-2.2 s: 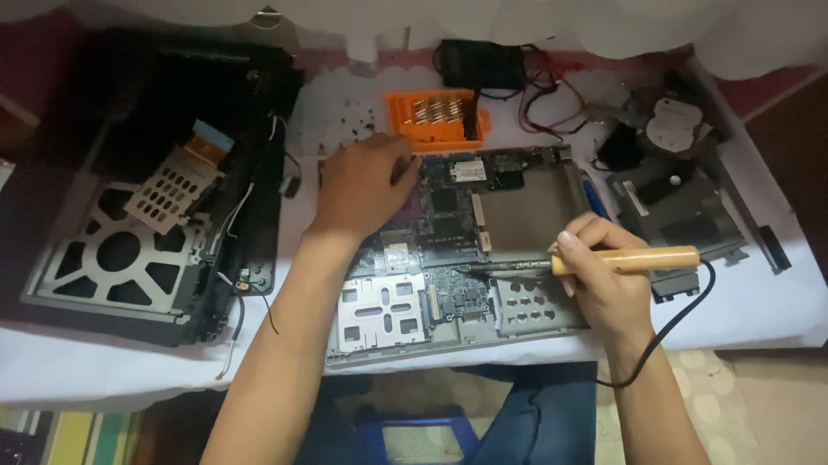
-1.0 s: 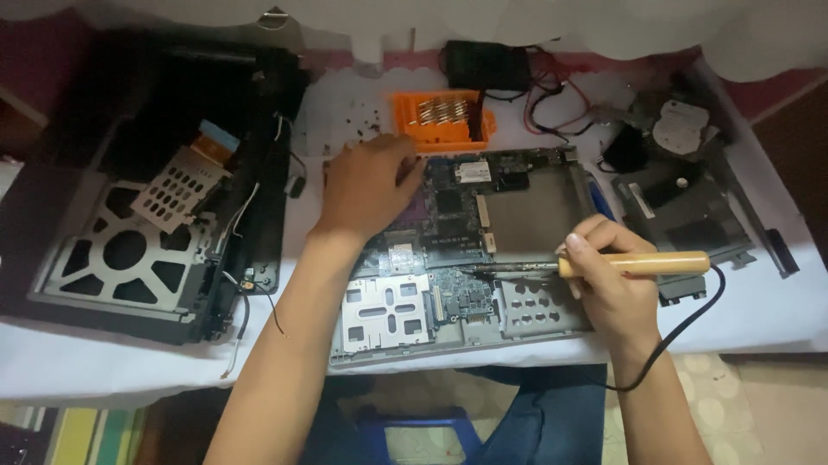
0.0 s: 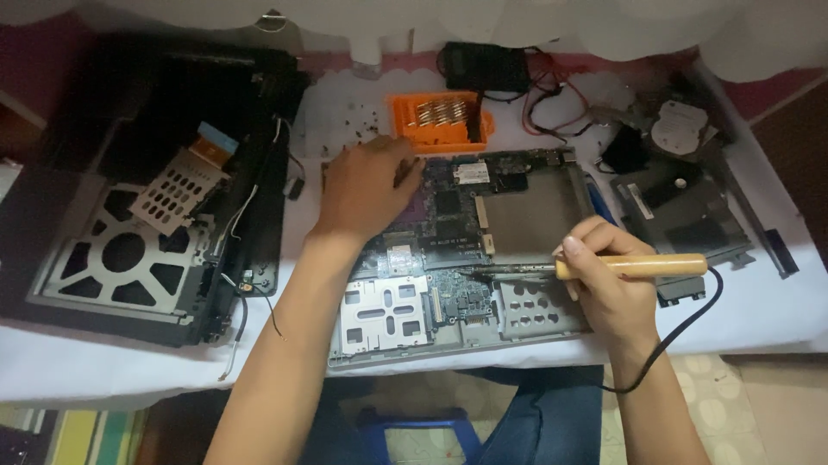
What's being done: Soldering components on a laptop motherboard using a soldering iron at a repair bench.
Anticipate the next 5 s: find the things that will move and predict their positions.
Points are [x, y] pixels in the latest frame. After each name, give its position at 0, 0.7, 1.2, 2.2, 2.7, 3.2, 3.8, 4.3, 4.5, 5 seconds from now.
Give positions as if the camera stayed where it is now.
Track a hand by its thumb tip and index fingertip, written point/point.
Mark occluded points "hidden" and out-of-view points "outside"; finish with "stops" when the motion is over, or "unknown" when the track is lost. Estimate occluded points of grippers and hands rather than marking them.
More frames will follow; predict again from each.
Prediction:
left hand: [421, 160]/[408, 178] [421, 159]/[408, 176] [421, 163]/[408, 175] [420, 164]/[409, 175] [420, 165]/[409, 176] [420, 165]/[408, 176] [420, 163]/[408, 177] [417, 155]/[408, 167] [402, 136]/[402, 147] [376, 119]/[385, 128]
right hand: [568, 237]/[573, 267] [568, 235]/[575, 267] [563, 238]/[571, 270] [567, 235]/[575, 271] [565, 237]/[571, 270] [570, 237]/[577, 269] [568, 236]/[575, 272] [574, 232]/[575, 261] [576, 228]/[576, 257] [578, 225]/[576, 233]

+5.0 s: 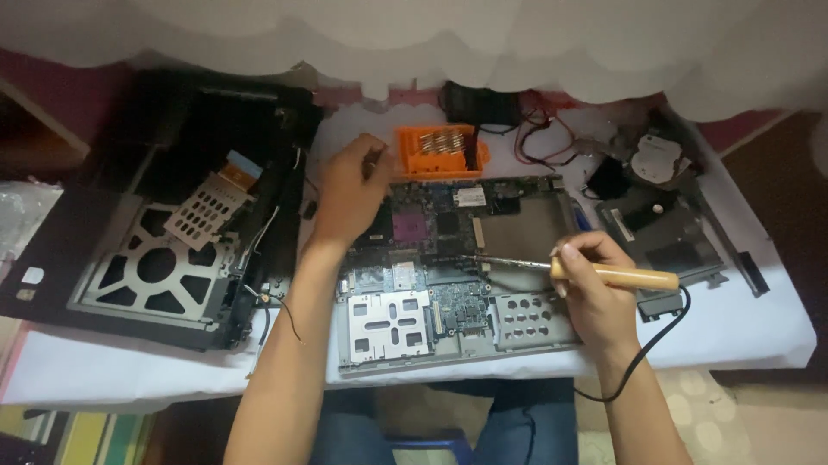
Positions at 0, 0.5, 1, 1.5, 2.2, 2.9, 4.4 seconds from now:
left hand: [386, 151]/[394, 158] [393, 155]/[401, 165] [400, 158]/[402, 165] [402, 162]/[404, 167] [407, 164]/[407, 169] [405, 165]/[407, 173] [409, 163]/[406, 177]
right hand: [564, 245]/[563, 252] [549, 251]/[559, 249] [561, 249]/[563, 252] [549, 260]/[559, 266] stops

